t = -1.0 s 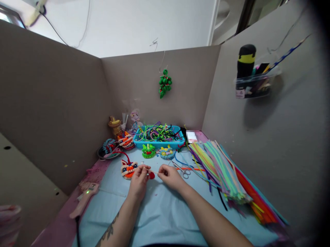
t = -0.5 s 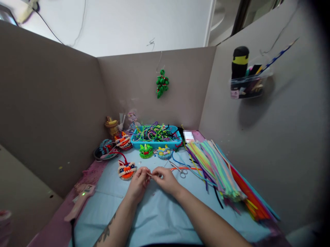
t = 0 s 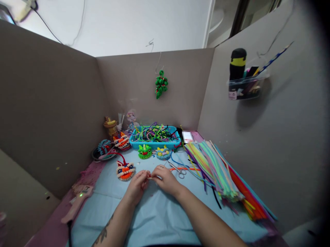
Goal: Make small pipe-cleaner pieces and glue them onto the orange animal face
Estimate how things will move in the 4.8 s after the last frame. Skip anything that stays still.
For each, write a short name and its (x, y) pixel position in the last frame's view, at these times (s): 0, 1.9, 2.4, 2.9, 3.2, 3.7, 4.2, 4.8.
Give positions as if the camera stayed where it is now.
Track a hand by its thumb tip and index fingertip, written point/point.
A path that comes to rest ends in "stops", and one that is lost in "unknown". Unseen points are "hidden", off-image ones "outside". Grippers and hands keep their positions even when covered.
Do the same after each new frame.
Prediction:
short pale peach pipe cleaner: (151, 177) (151, 176) (150, 176) (158, 170) (153, 171) (151, 173) (151, 172) (153, 176)
right hand: (152, 177)/(151, 180) (153, 176)/(153, 178) (153, 176)/(152, 178) (159, 168)/(158, 170) (156, 170)/(155, 172) (153, 172)/(152, 175) (153, 172)/(152, 173) (156, 168)/(155, 172)

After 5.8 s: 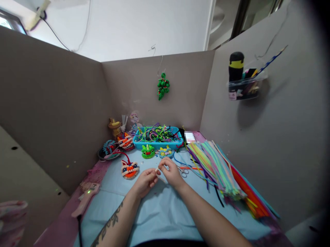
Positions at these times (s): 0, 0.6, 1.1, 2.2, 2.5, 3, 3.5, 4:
left hand: (157, 171)/(159, 175) (154, 168)/(153, 170) (149, 166)/(149, 168) (153, 173)/(152, 175) (152, 169)/(154, 171) (156, 172)/(157, 171) (156, 173)/(157, 174) (155, 173)/(155, 176)
right hand: (160, 165)/(160, 169) (160, 165)/(158, 164) (155, 171)/(152, 172) (159, 168)/(157, 169) (160, 168)/(158, 170) (158, 170)/(157, 173) (159, 171)/(156, 173) (155, 172)/(157, 174)

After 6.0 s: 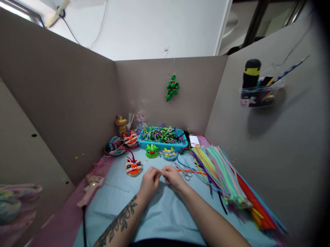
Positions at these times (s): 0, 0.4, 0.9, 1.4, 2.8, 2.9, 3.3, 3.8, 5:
left hand: (160, 174)/(162, 177) (158, 170)/(158, 174) (160, 172)/(159, 175) (158, 171)/(158, 175) (158, 170)/(159, 171) stops
right hand: (161, 171)/(164, 175) (162, 170)/(160, 168) (162, 170)/(162, 174) (162, 170)/(161, 170) (161, 169)/(158, 169) (161, 169)/(158, 169) (161, 170)/(158, 170) (161, 171)/(159, 173) (162, 170)/(161, 173)

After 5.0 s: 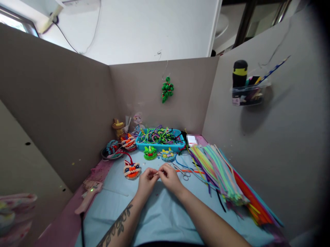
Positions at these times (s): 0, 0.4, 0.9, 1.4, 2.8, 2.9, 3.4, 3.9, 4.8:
left hand: (159, 175)/(157, 174) (160, 174)/(157, 173) (157, 172)/(155, 174) (157, 173)/(155, 174) (155, 174)/(155, 176) (155, 173)/(153, 175) (156, 174)/(155, 175) (154, 179)/(155, 183) (155, 177)/(154, 180)
right hand: (160, 172)/(159, 175) (160, 170)/(160, 174) (159, 172)/(157, 173) (158, 174)/(158, 176) (159, 174)/(159, 176) (159, 173)/(158, 172) (159, 174)/(156, 175) (160, 180)/(156, 182) (159, 176)/(156, 178)

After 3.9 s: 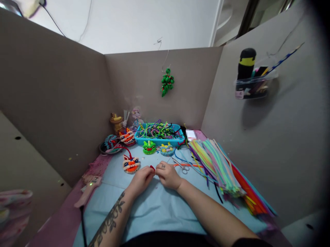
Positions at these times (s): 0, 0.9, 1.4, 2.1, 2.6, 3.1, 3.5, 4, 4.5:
left hand: (153, 174)/(154, 177) (154, 171)/(153, 174) (151, 172)/(154, 171) (152, 173)/(156, 175) (152, 172)/(151, 165) (151, 170)/(151, 169) (151, 169)/(151, 172) (153, 172)/(153, 175) (153, 172)/(153, 175)
right hand: (159, 174)/(155, 176) (158, 170)/(155, 172) (159, 166)/(158, 169) (160, 168)/(158, 171) (160, 165)/(158, 168) (158, 166)/(157, 168) (155, 169)/(154, 169) (153, 171)/(153, 171) (153, 171)/(154, 172)

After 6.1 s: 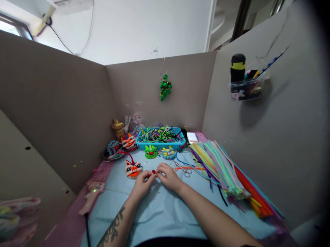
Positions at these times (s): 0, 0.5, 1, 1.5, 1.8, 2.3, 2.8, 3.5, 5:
left hand: (156, 175)/(155, 178) (154, 175)/(155, 178) (156, 175)/(155, 179) (155, 174)/(154, 170) (155, 176)/(154, 173) (153, 172)/(153, 176) (154, 173)/(154, 176) stops
right hand: (156, 174)/(155, 176) (158, 171)/(157, 173) (158, 172)/(159, 176) (160, 168)/(159, 171) (160, 168)/(159, 171) (157, 172)/(155, 173) (157, 174)/(153, 175) (160, 169)/(159, 171) (164, 162)/(165, 166)

